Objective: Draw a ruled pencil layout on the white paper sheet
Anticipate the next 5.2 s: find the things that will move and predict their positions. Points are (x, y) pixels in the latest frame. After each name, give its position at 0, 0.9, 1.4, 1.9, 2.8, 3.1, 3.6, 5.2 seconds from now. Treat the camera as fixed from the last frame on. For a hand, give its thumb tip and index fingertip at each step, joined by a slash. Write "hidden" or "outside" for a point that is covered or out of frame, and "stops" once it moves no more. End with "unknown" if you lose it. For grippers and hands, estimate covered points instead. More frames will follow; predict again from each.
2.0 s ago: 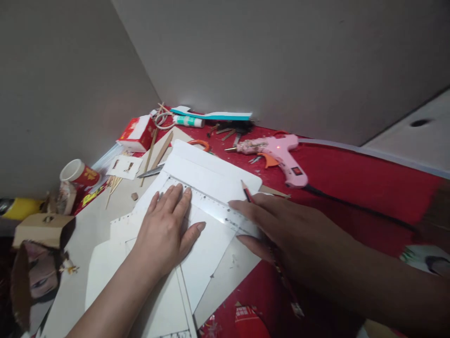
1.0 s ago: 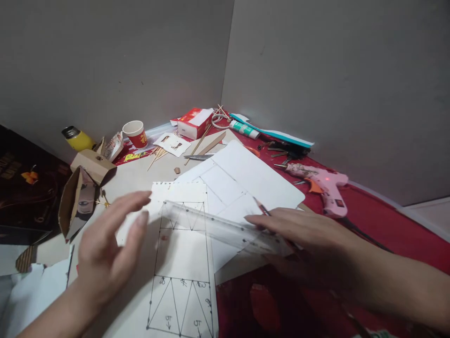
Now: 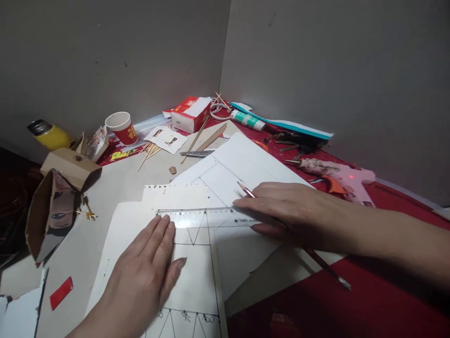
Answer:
clear plastic ruler: (209, 219) (207, 217) (207, 217) (201, 217) (185, 217) (184, 217) (187, 218) hidden
red and black pencil: (294, 237) (290, 234) (293, 236) (292, 225) (217, 185) (222, 189) (230, 188) (276, 173)
white paper sheet with pencil rectangles: (238, 192) (238, 192) (238, 192) (238, 192) (238, 192) (238, 192) (238, 192) (209, 213)
right hand: (253, 222)/(235, 209) (257, 221)/(237, 212) (258, 221)/(237, 212) (241, 211)/(214, 199) (181, 209)/(188, 206) (183, 212)/(188, 210) (186, 200)/(184, 200) (259, 171)/(253, 142)

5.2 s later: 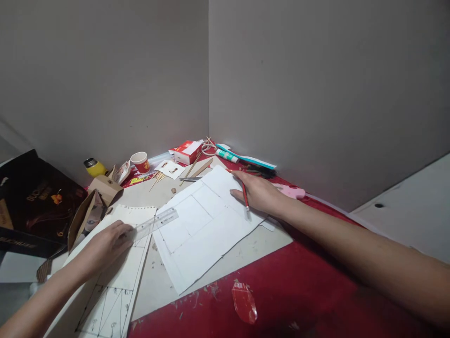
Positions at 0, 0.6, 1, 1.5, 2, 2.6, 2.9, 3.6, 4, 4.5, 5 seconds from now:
clear plastic ruler: hidden (153, 205) (175, 214) (202, 213) (201, 216) (200, 215) (201, 213) (202, 214) (201, 213) (200, 216) (200, 217)
red and black pencil: (244, 192) (257, 142) (200, 175) (238, 226) (238, 224) (236, 222) (239, 222) (238, 222) (237, 221) (223, 189) (218, 192)
white paper sheet with pencil rectangles: (204, 225) (217, 224) (219, 255) stops
right hand: (232, 190)/(228, 172) (234, 157)/(224, 152) (188, 183)/(183, 181) (219, 221)/(210, 211) (220, 216)/(213, 212) (218, 214)/(214, 211) (221, 213)/(217, 210) (220, 213)/(217, 212) (219, 212)/(215, 209) (195, 198)/(199, 207) (194, 205)/(202, 208)

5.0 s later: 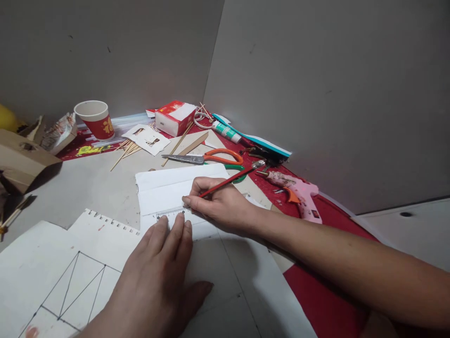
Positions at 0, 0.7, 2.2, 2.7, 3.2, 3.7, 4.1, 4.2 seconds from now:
clear plastic ruler: (187, 216) (186, 216) (187, 219) (187, 219) (187, 219) (187, 218) (203, 232) (205, 233)
red and black pencil: (225, 183) (223, 186) (224, 186) (226, 186) (224, 186) (228, 185) (253, 238) (262, 246)
left hand: (195, 274)/(190, 226) (193, 273)/(189, 225) (194, 274)/(190, 231) (198, 274)/(191, 231) (203, 275)/(190, 231) (199, 277)/(189, 231) (185, 285)/(192, 248) (185, 285)/(192, 247)
right hand: (183, 201)/(195, 206) (183, 203)/(194, 207) (183, 204)/(194, 210) (183, 203)/(194, 208) (182, 204)/(194, 209) (182, 202)/(193, 208) (233, 244)/(212, 206) (240, 244)/(218, 210)

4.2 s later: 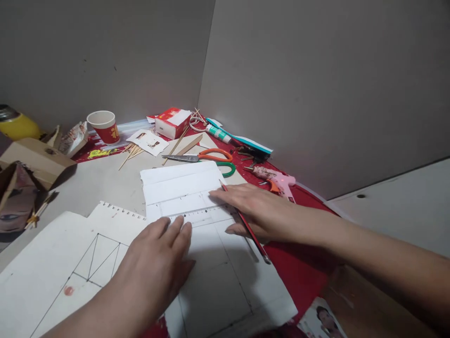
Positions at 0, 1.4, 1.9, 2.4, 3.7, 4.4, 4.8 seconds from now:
clear plastic ruler: (200, 216) (272, 170) (255, 179) (234, 193) (165, 181) (191, 191) (203, 184)
red and black pencil: (245, 223) (379, 235) (350, 235) (325, 219) (206, 194) (248, 208) (253, 201)
white paper sheet with pencil rectangles: (207, 252) (140, 174) (185, 271) (193, 274) (181, 250) (204, 298) (204, 284)
left hand: (185, 254)/(190, 227) (44, 192)/(45, 189) outside/(126, 333) (153, 313)/(152, 262) (139, 183)/(135, 179) (157, 200)/(156, 190) outside
right hand: (229, 225)/(211, 198) (322, 202)/(308, 201) (297, 204)/(277, 196) (274, 196)/(254, 189) (189, 188)/(183, 184) (227, 199)/(212, 190) (233, 195)/(218, 185)

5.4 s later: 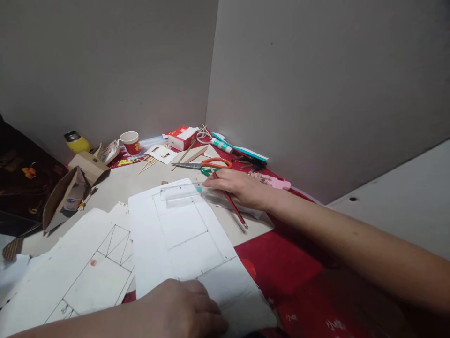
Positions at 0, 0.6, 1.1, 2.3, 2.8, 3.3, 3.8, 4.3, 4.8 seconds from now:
clear plastic ruler: (188, 189) (183, 189) (171, 193) (165, 196) stops
red and black pencil: (231, 201) (225, 196) (210, 195) (197, 193) stops
white paper sheet with pencil rectangles: (188, 252) (180, 237) (171, 232) (176, 231) stops
left hand: outside (140, 204)/(145, 200) (208, 268)/(215, 265) (170, 232)/(163, 210) (167, 231)/(162, 210) (171, 226)/(161, 206) (168, 229)/(160, 207) (168, 232)/(162, 210) (173, 230)/(162, 210)
right hand: (213, 192)/(202, 189) (209, 189)/(198, 187) (195, 192)/(185, 189) (185, 191)/(179, 190) stops

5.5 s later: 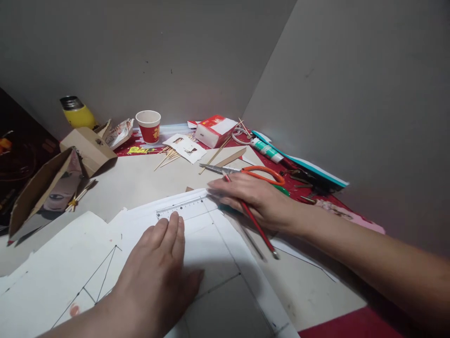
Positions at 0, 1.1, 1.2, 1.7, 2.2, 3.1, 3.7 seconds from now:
red and black pencil: (250, 215) (216, 175) (217, 176) (212, 177) stops
right hand: (222, 201)/(206, 189) (183, 191)/(190, 195) (183, 192)/(190, 193) (181, 196)/(190, 198) (182, 198)/(189, 200) stops

